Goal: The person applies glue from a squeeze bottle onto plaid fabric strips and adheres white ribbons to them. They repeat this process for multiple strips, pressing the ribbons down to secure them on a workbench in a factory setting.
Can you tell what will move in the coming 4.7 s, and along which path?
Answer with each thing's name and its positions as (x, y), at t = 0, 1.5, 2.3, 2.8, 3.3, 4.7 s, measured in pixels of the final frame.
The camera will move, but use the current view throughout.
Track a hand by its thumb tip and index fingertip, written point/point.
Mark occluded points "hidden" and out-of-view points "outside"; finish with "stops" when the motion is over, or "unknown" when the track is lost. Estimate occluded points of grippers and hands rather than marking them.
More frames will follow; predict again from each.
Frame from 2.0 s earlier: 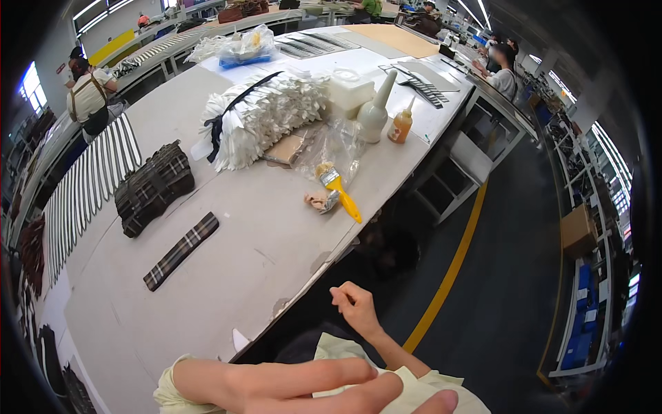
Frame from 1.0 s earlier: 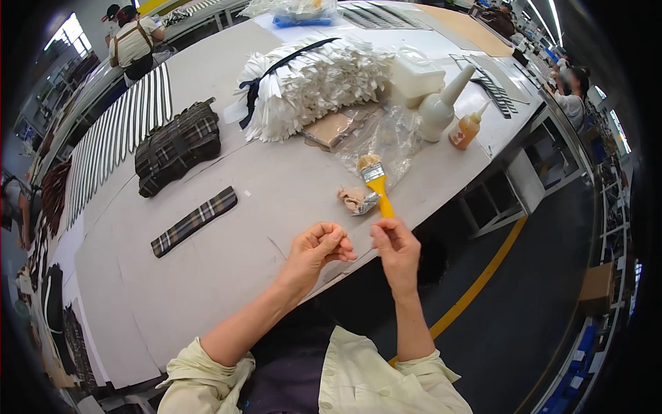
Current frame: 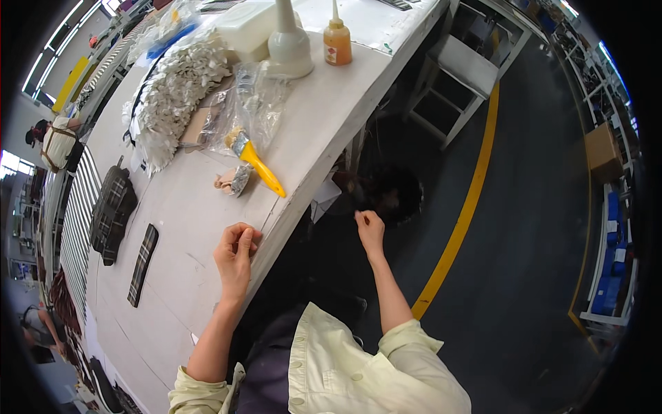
brown leather strap with white backing: hidden hidden hidden (354, 179) (383, 199) (158, 366)
left hand: (248, 230)/(251, 231) (259, 229)/(257, 229) (260, 233)/(258, 232) (263, 228)/(261, 227) (262, 227)/(262, 225) (141, 383)/(142, 381)
right hand: (356, 212)/(358, 220) (341, 206)/(340, 201) (341, 180)/(349, 174) (348, 186)/(356, 178) (402, 198)/(404, 195) (190, 347)/(196, 344)

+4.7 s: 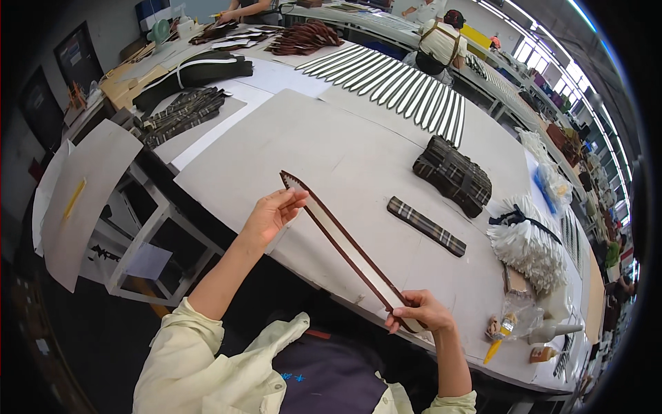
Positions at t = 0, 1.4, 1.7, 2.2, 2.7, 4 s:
brown leather strap with white backing: (346, 248) (332, 276) (334, 272) (331, 266) (327, 246) (286, 274)
left hand: (291, 191)/(295, 193) (254, 195)/(256, 188) (255, 201)/(259, 197) (254, 215)/(258, 214) (237, 189)/(245, 193) (200, 175)/(200, 183)
right hand: (395, 311)/(391, 312) (426, 311)/(425, 302) (423, 312)/(421, 299) (397, 305)/(409, 288) (408, 298)/(412, 295) (406, 309)/(404, 306)

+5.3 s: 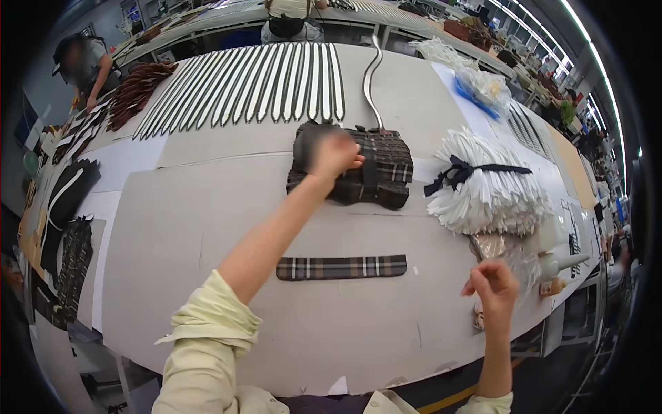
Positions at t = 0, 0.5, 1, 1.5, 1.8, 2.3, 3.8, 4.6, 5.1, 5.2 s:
cream tube with blue cap: hidden hidden hidden hidden hidden hidden (470, 367) (488, 378) (474, 381) (471, 381)
left hand: (357, 139)/(352, 139) (335, 289)/(335, 294) (448, 365)/(453, 356) (452, 341)/(447, 341) (454, 335)/(439, 341) (450, 350)/(428, 354) (457, 352)/(447, 351) (458, 383)/(467, 367) (450, 363)/(450, 356) (450, 363)/(448, 358)
right hand: (482, 254)/(480, 254) (438, 357)/(437, 374) (449, 375)/(445, 373) (471, 364)/(474, 360) (473, 363)/(473, 360) (436, 316)/(437, 313) (468, 371)/(471, 369) (480, 379)/(475, 365) (470, 376)/(474, 360) (467, 375)/(472, 360)

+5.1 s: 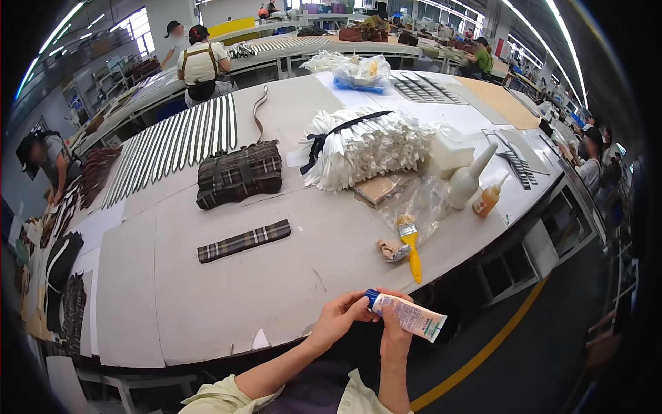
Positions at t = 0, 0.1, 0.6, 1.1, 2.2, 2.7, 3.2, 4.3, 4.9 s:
cream tube with blue cap: (408, 315) (403, 315) (426, 294) (430, 303) (437, 337) (419, 353) (424, 306) hidden hidden
left hand: (364, 300)/(370, 296) (363, 299)/(368, 298) (371, 299)/(378, 309) (394, 311)/(393, 331) (394, 322)/(394, 342) (398, 316)/(391, 327) (378, 318)/(386, 328) (300, 315)/(310, 289) (237, 302)/(243, 278)
right hand: (388, 305)/(391, 290) (385, 305)/(389, 290) (419, 296)/(416, 291) (417, 308)/(418, 304) (429, 334)/(428, 333) (409, 345)/(408, 343) (427, 306)/(429, 294) (318, 327)/(311, 284) (241, 330)/(236, 296)

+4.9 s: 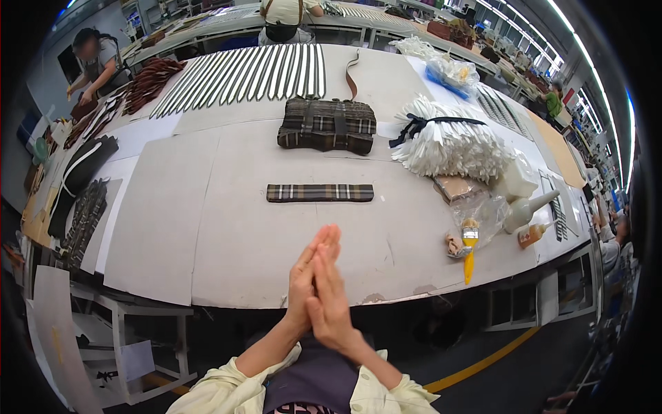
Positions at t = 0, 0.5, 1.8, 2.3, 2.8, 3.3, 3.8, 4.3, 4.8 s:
left hand: (321, 254)/(329, 230) (327, 258)/(332, 243) (333, 246)/(337, 239) (331, 251)/(336, 248) (321, 265)/(326, 268) (317, 259)/(319, 264) (333, 260)/(336, 262) (341, 261)/(341, 260) (340, 261)/(340, 260)
right hand: (320, 285)/(327, 248) (334, 234)/(326, 217) (337, 247)/(322, 244) (336, 252)/(339, 251) (329, 262)/(334, 259) (339, 262)/(333, 255) (342, 259)/(339, 259) (349, 259)/(349, 256) (351, 261)/(350, 254)

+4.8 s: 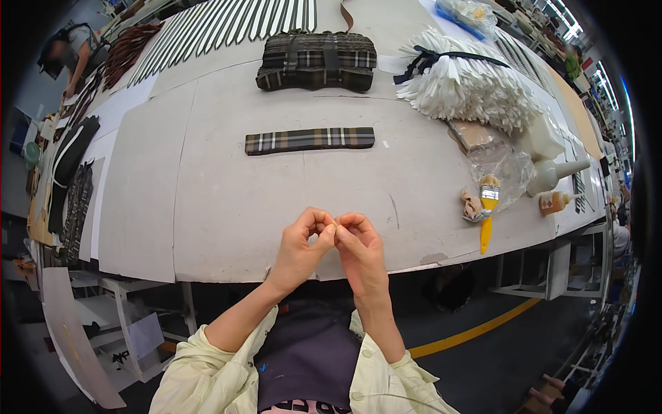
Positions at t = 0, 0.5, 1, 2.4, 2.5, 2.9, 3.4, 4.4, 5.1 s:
small amber squeeze bottle: (553, 203) (553, 203) (553, 203) (553, 203) (553, 203) (553, 203) (542, 195) (474, 295) (464, 290)
left hand: (331, 227)/(331, 225) (327, 229)/(324, 228) (313, 227)/(316, 228) (254, 220)/(262, 238) (252, 221)/(258, 236) (236, 223)/(241, 226) (226, 231)/(229, 231) (446, 223)/(439, 205) (452, 196)/(449, 200)
right hand: (343, 229)/(342, 218) (336, 233)/(335, 229) (325, 230)/(322, 232) (454, 246)/(455, 237) (484, 251)/(493, 243) (520, 218)/(533, 217) (531, 192)/(541, 204) (449, 296)/(464, 279) (442, 289)/(456, 273)

